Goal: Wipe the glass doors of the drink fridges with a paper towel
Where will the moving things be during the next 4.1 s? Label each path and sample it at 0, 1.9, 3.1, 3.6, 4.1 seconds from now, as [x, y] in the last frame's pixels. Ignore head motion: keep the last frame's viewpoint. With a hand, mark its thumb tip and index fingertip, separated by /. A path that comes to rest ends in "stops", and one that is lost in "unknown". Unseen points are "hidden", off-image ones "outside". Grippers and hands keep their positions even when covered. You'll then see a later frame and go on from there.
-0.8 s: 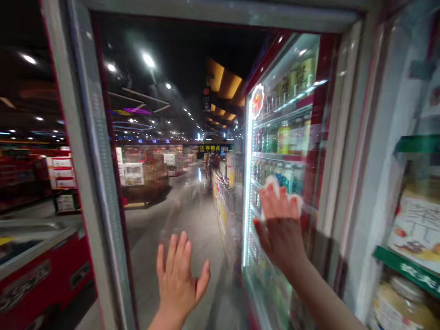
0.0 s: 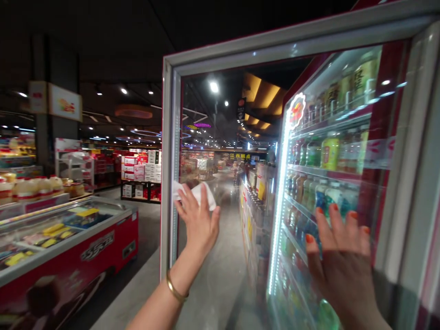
white paper towel: [195, 195] hidden [219, 215] [264, 246] [238, 183]
right hand: [304, 238]/[316, 214] [308, 257]/[323, 234] [308, 257]/[322, 238] stops

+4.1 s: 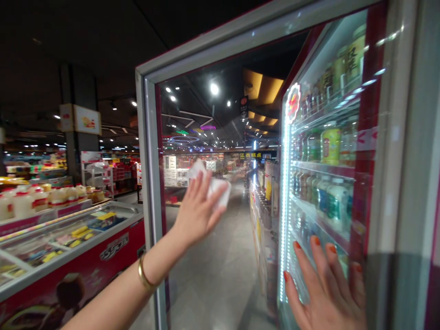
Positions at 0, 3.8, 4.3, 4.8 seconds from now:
white paper towel: [209, 184] [212, 231] [244, 256] [226, 224]
left hand: [226, 213]/[233, 192] [219, 259]/[218, 233] [242, 264]/[244, 235] [232, 240]/[241, 217]

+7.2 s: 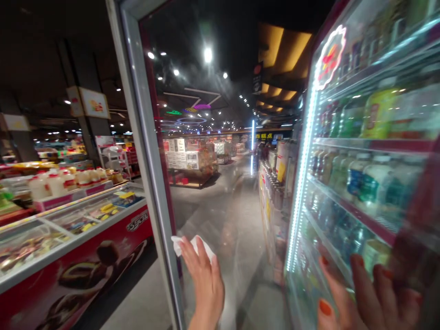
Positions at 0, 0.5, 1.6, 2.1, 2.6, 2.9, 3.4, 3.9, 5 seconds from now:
white paper towel: [193, 248] [227, 264] [263, 317] [311, 241] [242, 226] [326, 202] [269, 185] [210, 191] [362, 264]
left hand: [210, 258]/[196, 242] [210, 261]/[224, 247] [233, 268]/[231, 286] [203, 237]/[204, 226] [209, 232]/[205, 219] [201, 223]/[193, 208] [207, 224]/[198, 209] [202, 220]/[193, 205] [201, 209]/[191, 191]
right hand: [314, 287]/[324, 266] [277, 305]/[268, 275] [294, 317]/[272, 304] [268, 270]/[277, 255] [240, 242]/[239, 214] [278, 223]/[297, 196] [254, 208]/[267, 179] [216, 198]/[211, 173] [297, 245]/[330, 232]

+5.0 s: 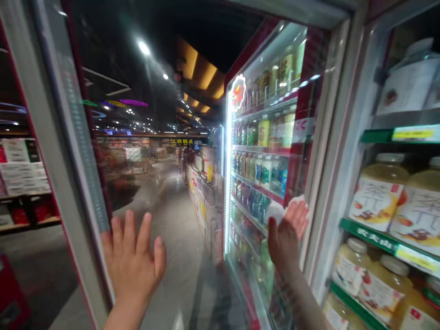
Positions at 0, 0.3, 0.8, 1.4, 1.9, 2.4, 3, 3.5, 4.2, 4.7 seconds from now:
white paper towel: [287, 214] [216, 268] [284, 240] [207, 253] [215, 262] [234, 261] [275, 230] [267, 206] [206, 241] hidden
left hand: [158, 237]/[146, 218] [157, 238]/[144, 218] [156, 239]/[145, 220] [156, 240]/[144, 222] [157, 242]/[146, 224] [156, 243]/[145, 225] [158, 246]/[142, 226] [158, 245]/[142, 225] [157, 240]/[138, 225] [156, 248]/[136, 228]
right hand: [254, 223]/[271, 204] [218, 269]/[222, 248] [253, 251]/[278, 238] [220, 262]/[221, 241] [218, 266]/[218, 247] [225, 264]/[228, 241] [249, 242]/[271, 226] [243, 229]/[263, 210] [207, 243]/[192, 229] unknown

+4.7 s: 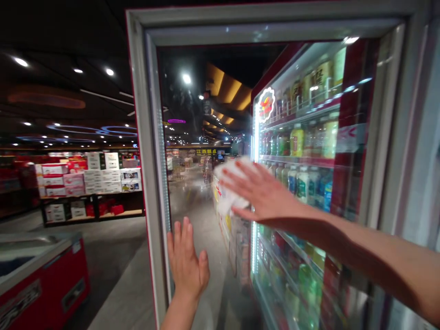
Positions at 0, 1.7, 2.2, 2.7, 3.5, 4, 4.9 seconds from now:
white paper towel: hidden [285, 289] [316, 313] [330, 289] [330, 287] [335, 221] [320, 182]

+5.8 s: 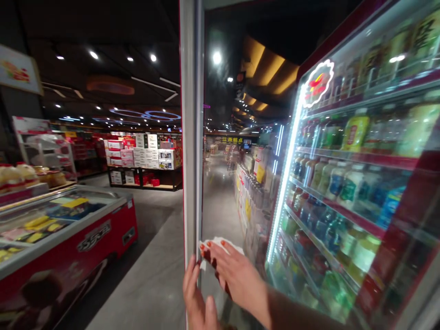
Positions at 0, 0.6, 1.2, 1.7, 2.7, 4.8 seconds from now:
white paper towel: [220, 252] [224, 234] [240, 202] [280, 230] [312, 242] [324, 205]
left hand: [208, 293]/[196, 269] [234, 278]/[223, 243] [252, 214]/[247, 193] [278, 233]/[295, 214] [314, 243]/[346, 230] [340, 220]/[355, 193]
right hand: [214, 266]/[203, 250] [222, 259]/[210, 238] [344, 252]/[365, 237] [334, 258]/[353, 238] [360, 274]/[396, 267] unknown

